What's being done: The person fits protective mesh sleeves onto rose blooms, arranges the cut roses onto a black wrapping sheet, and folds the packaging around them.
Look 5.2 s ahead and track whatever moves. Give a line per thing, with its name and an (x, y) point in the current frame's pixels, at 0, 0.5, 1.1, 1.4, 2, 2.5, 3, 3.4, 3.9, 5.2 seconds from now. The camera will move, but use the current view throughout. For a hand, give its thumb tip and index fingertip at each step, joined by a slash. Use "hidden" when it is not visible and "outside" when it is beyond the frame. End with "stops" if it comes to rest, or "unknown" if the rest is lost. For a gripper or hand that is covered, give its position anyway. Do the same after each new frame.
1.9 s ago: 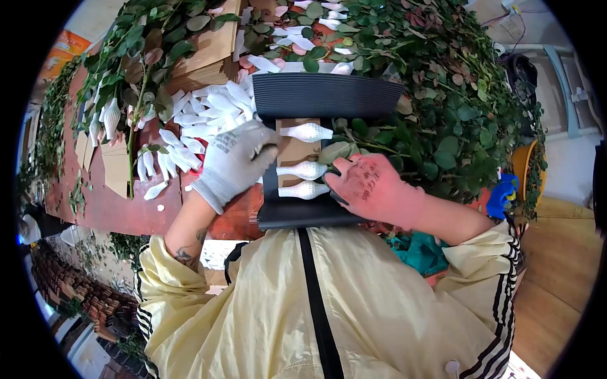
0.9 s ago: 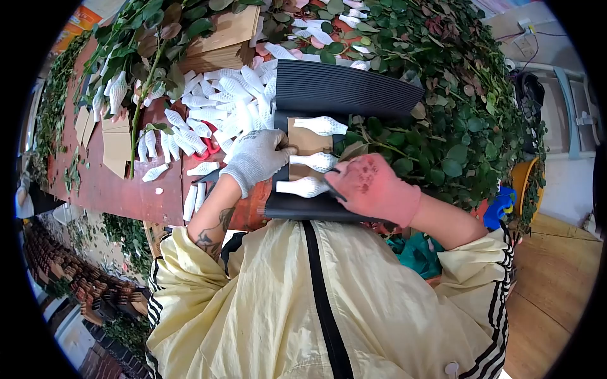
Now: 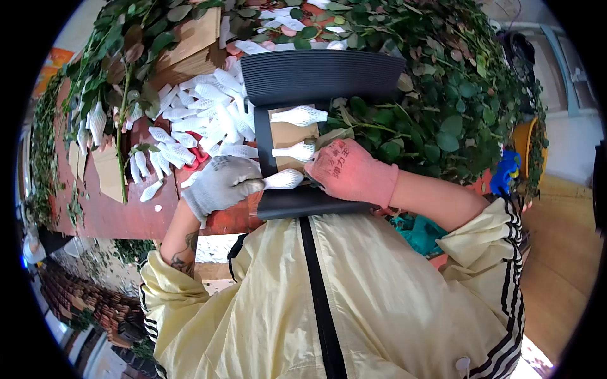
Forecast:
pink rose with leafy stem: (305, 177) (289, 179) (291, 178) (303, 178) (304, 179) (303, 183) (296, 184) stops
pink rose with leafy stem: (317, 150) (317, 150) (317, 150) (317, 150) (305, 152) (298, 164) (303, 163) (305, 164) (292, 167) (291, 165)
pink rose with leafy stem: (329, 117) (329, 117) (329, 117) (329, 117) (329, 117) (329, 117) (329, 117) (329, 117) (329, 117) (307, 141)
white mesh sleeve: (296, 152) (296, 152) (296, 152) (296, 152) (286, 155) (284, 166) (289, 165) (284, 167) hidden hidden
white mesh sleeve: (300, 116) (300, 116) (300, 116) (300, 116) (300, 116) (300, 116) (300, 116) (300, 116) (300, 116) (286, 146)
left hand: (263, 188)/(258, 184) (262, 172)/(278, 152) (267, 162)/(285, 154) (293, 190)/(307, 181) (287, 195)/(290, 187) (287, 199)/(293, 190) (282, 186)/(278, 175) (261, 180)/(257, 169) (269, 187)/(275, 163) (272, 159)/(270, 141)
right hand: (323, 180)/(319, 167) (316, 175)/(310, 166) (320, 177)/(316, 169) (325, 173)/(326, 170) (321, 157)/(310, 132) (317, 174)/(308, 157) (319, 169)/(314, 157) (318, 165)/(316, 157) (314, 166)/(310, 159) (323, 156)/(309, 134)

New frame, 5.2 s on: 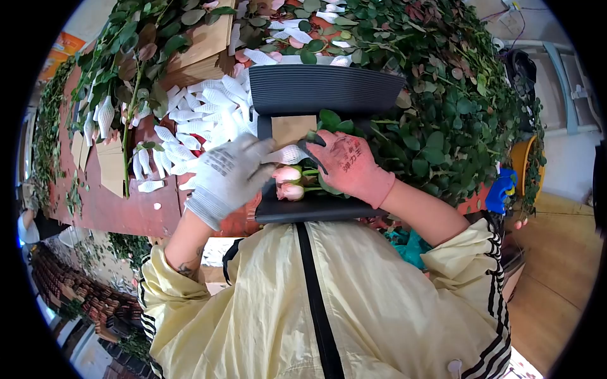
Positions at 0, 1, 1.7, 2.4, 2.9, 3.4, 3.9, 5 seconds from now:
pink rose with leafy stem: (307, 152) (291, 155) (307, 153) (304, 154) (314, 156) (314, 157) (302, 155) (332, 149)
left hand: (273, 167)/(272, 149) (221, 155)/(225, 137) (225, 176)/(225, 159) (252, 168)/(250, 158) (273, 161)/(271, 156) (253, 165)/(253, 154) (242, 167)/(246, 154) (307, 223)/(300, 186)
right hand: (321, 167)/(310, 145) (323, 162)/(308, 147) (332, 169)/(318, 146) (323, 162)/(303, 146) (335, 167)/(316, 145) (334, 166)/(316, 144) (326, 167)/(305, 146) (351, 159)/(341, 131)

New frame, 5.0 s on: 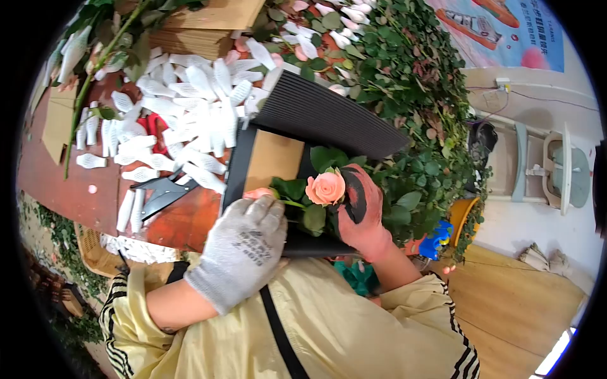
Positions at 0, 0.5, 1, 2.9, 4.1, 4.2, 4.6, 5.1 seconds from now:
pink rose with leafy stem: (326, 189) (357, 207) (363, 208) hidden hidden hidden hidden hidden
pink rose with leafy stem: hidden hidden hidden (349, 76) (378, 179) (342, 167) (328, 167) (559, 196)
white mesh sleeve: hidden hidden hidden hidden (354, 169) (316, 158) (305, 161) (580, 179)
left hand: (281, 260)/(281, 219) (281, 261)/(281, 217) (280, 260)/(281, 218) (290, 256)/(287, 197) stops
right hand: (336, 201)/(339, 172) (343, 213)/(351, 183) (330, 215)/(347, 188) (366, 65)/(369, 73) (394, 193)/(400, 164) (361, 183)/(361, 156) (349, 180)/(340, 157) (559, 217)/(581, 199)

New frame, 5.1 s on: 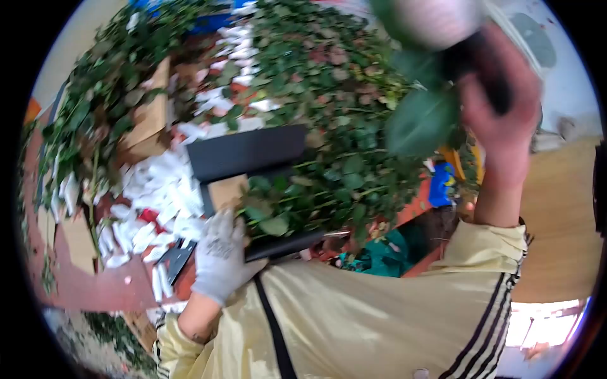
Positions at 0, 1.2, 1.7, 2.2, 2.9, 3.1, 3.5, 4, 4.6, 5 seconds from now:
pink rose with leafy stem: (432, 57) (244, 192) (235, 196) (238, 195) (511, 148) (556, 237) (435, 356) hidden hidden hidden
white mesh sleeve: (438, 17) (227, 197) (176, 186) hidden hidden hidden hidden hidden hidden hidden
bunch of sleeved roses: hidden hidden hidden hidden hidden hidden hidden hidden (285, 52) (286, 39)
left hand: (260, 262)/(239, 219) (214, 198)/(213, 207) (158, 197)/(169, 198) (215, 222)/(211, 208) (268, 265)/(245, 220) (262, 261)/(246, 218) (259, 260)/(247, 217) (261, 260)/(246, 218) (264, 257)/(247, 216) (255, 259)/(246, 216)
right hand: (458, 75)/(459, 31) (260, 199)/(246, 184) (261, 202)/(247, 184) (262, 200)/(249, 181) (556, 149)/(561, 137) unknown

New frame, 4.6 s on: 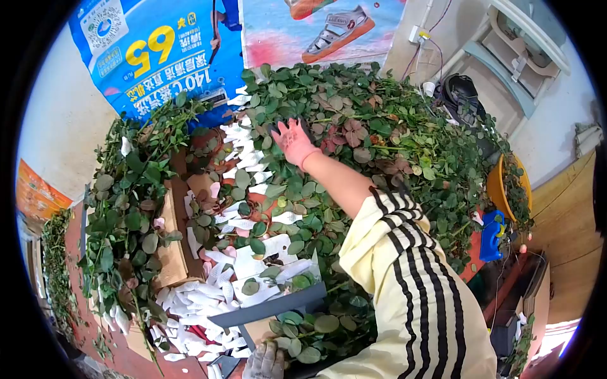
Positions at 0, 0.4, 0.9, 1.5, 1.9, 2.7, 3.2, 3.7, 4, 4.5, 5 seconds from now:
bunch of sleeved roses: (294, 147) (291, 128) (305, 79) (299, 198) (299, 198) hidden hidden hidden hidden hidden hidden
pink rose with leafy stem: hidden hidden hidden hidden (279, 159) hidden (331, 344) (352, 337) (334, 337) outside outside
white mesh sleeve: hidden hidden hidden hidden hidden hidden (289, 349) outside outside outside outside
left hand: (299, 378)/(280, 351) (292, 378)/(280, 349) outside/(281, 349) (297, 378)/(279, 352) (297, 378)/(279, 354) outside/(277, 354) outside/(265, 362) outside outside outside outside/(161, 377)
right hand: (287, 143)/(276, 130) (286, 119)/(279, 110) (326, 83)/(326, 66) (313, 190)/(306, 170) (287, 161)/(285, 160) unknown

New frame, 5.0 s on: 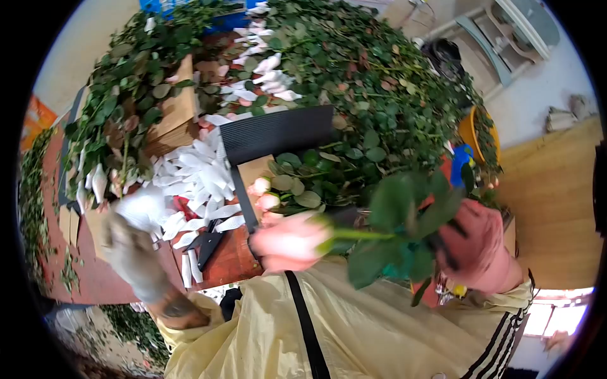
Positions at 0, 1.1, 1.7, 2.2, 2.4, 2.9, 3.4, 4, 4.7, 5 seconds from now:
pink rose with leafy stem: hidden (301, 51) (372, 0) (514, 24) (346, 86) (326, 105) (317, 110) (333, 119) (367, 104) (351, 116)
white mesh sleeve: hidden (279, 52) outside hidden (325, 129) (343, 133) (341, 140) (357, 140) (193, 285) hidden
left hand: (128, 218)/(136, 207) (216, 206)/(205, 188) (309, 234)/(304, 217) (304, 235)/(292, 190) (307, 201)/(274, 112) (344, 161)/(338, 97) (343, 164)/(338, 110) (361, 176)/(371, 127) (210, 257)/(167, 223) (272, 172)/(227, 97)
right hand: (446, 260)/(434, 236) (310, 62)/(306, 56) (378, 8)/(378, 6) (521, 33)/(525, 21) (371, 89)/(361, 61) (333, 115)/(309, 94) (334, 117)/(306, 97) (336, 135)/(314, 105) (347, 107)/(345, 74) (346, 125)/(329, 94)

